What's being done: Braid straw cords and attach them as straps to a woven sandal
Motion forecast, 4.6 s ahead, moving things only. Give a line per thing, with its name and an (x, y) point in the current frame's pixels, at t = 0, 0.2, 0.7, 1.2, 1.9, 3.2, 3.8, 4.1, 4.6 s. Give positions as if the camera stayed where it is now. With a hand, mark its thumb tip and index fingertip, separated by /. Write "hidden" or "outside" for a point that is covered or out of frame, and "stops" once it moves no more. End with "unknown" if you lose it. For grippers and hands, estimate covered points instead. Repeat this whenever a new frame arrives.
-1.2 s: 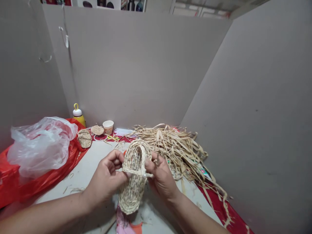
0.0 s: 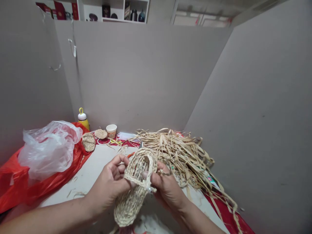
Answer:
woven straw sandal: (136, 186) (131, 189) (135, 189) (125, 192) (122, 197) (118, 197) stops
braided straw cord: (165, 172) (166, 170) (171, 172) (159, 179) (161, 179) (153, 170) (151, 171) (152, 170) (149, 167)
left hand: (141, 182)/(128, 169) (139, 185)/(127, 170) (134, 204)/(134, 172) (130, 182)/(129, 163) (130, 184)/(130, 165) (124, 186)/(129, 183) (126, 185)/(132, 183) (126, 184)/(130, 184) (122, 182)/(123, 182)
right hand: (142, 179)/(138, 166) (142, 179)/(137, 167) (145, 176)/(141, 173) (137, 185)/(134, 174) (137, 190)/(131, 177) (132, 185)/(127, 176) (132, 182)/(128, 167) (132, 183)/(130, 170) (131, 184)/(129, 174)

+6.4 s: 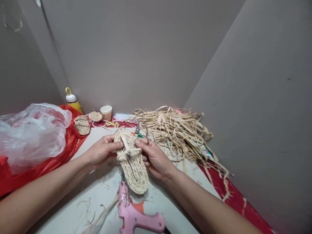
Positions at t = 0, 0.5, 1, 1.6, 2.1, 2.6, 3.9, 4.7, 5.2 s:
woven straw sandal: (131, 162) (125, 155) (106, 137) stops
braided straw cord: (148, 135) (140, 135) (133, 136) (131, 158) (128, 147) (128, 148) (126, 140) (137, 131) (132, 135)
left hand: (127, 145)/(128, 144) (124, 138)/(125, 138) (104, 130)/(101, 129) (126, 161)/(130, 160) (128, 149)/(125, 151) (130, 147)/(126, 145) (123, 132)/(117, 131) unknown
right hand: (133, 143)/(138, 147) (134, 147)/(132, 143) (140, 144)/(137, 144) (140, 155)/(137, 159) (134, 150)/(131, 145) (134, 148)/(133, 148) (135, 150)/(126, 144) (145, 139)/(136, 135) (143, 144)/(132, 137)

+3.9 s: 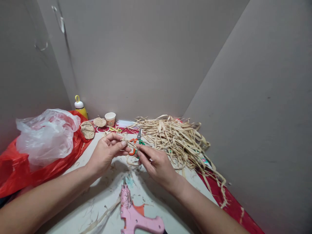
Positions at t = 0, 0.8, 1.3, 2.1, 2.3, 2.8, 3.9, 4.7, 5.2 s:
woven straw sandal: (110, 140) (110, 140) (110, 140) hidden hidden hidden hidden (110, 143) (134, 148)
braided straw cord: (131, 144) (141, 137) (137, 140) (136, 153) (139, 155) (139, 154) (138, 150) (148, 164) (156, 161)
right hand: (138, 153)/(131, 148) (148, 144)/(140, 140) (146, 148)/(137, 142) (143, 159)/(134, 157) (145, 157)/(139, 154) (145, 154)/(139, 158) (141, 153)/(136, 152) (142, 141)/(141, 147) (145, 139)/(143, 141)

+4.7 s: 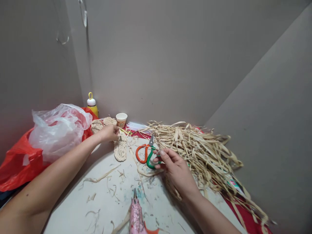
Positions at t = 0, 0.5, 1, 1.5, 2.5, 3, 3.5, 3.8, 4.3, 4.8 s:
woven straw sandal: (120, 146) (152, 158) (165, 160) (158, 164) (152, 159) (117, 156) stops
braided straw cord: (167, 179) (179, 179) (188, 182) (187, 186) (186, 187) (181, 184) (169, 185) (165, 170) (161, 175) (162, 170)
pink hot glue gun: (137, 220) (137, 220) (137, 220) (137, 220) (137, 220) (137, 220) (137, 220) (137, 220) (140, 228) (250, 207)
loose straw strip: (121, 225) (121, 225) (121, 225) (121, 225) (121, 225) (121, 225) (121, 225) (121, 225) (121, 225) (153, 228)
left hand: (117, 139)/(116, 137) (147, 153)/(144, 158) (155, 138)/(151, 127) (152, 154)/(155, 131) (150, 139)/(148, 130) (125, 129)/(122, 126) (158, 141)/(157, 142) (147, 128)/(144, 129) (139, 122)/(134, 121) (142, 128)/(143, 125)
right hand: (160, 150)/(157, 155) (166, 149)/(162, 150) (180, 146)/(175, 148) (176, 149)/(174, 152) (177, 148)/(173, 147) (172, 150)/(164, 152) (157, 164)/(151, 172) (169, 153)/(166, 139) outside/(149, 231) (238, 230)/(217, 197)

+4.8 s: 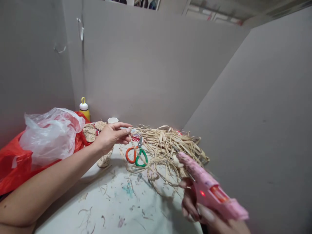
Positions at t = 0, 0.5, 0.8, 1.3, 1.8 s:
braided straw cord: (148, 166) (138, 190) (148, 195) (151, 173) (162, 188)
pink hot glue gun: (207, 187) (196, 185) (185, 189) (194, 191) (205, 200)
loose straw strip: (133, 208) (167, 188) (164, 189) (172, 194) (173, 211)
left hand: (131, 131)/(132, 128) (138, 160)/(140, 154) (148, 168)/(151, 164) (146, 144)/(143, 139) outside
right hand: (195, 200)/(186, 182) (178, 186)/(172, 191) (167, 190)/(170, 197) (174, 191)/(168, 189) (182, 188)/(174, 187)

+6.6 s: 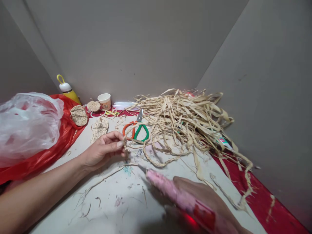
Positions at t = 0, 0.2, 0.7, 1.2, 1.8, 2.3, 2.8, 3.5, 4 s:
braided straw cord: (145, 151) (145, 152) (141, 182) (148, 194) (151, 193) (151, 196) (157, 196) (172, 193) (169, 183)
pink hot glue gun: (185, 201) (148, 216) outside stops
left hand: (124, 145)/(123, 143) (125, 145)/(123, 142) (136, 174)/(135, 171) (143, 192)/(143, 188) (146, 196)/(145, 193) (146, 199)/(146, 195) (149, 209)/(148, 210) (153, 204)/(148, 207) (157, 215)/(145, 205)
right hand: (163, 205)/(151, 188) (153, 211)/(164, 221) (154, 203)/(144, 200) (156, 194)/(157, 210) (154, 195)/(157, 199) (154, 197)/(157, 194) (152, 207)/(154, 191) (157, 195)/(161, 193) (159, 184)/(161, 184)

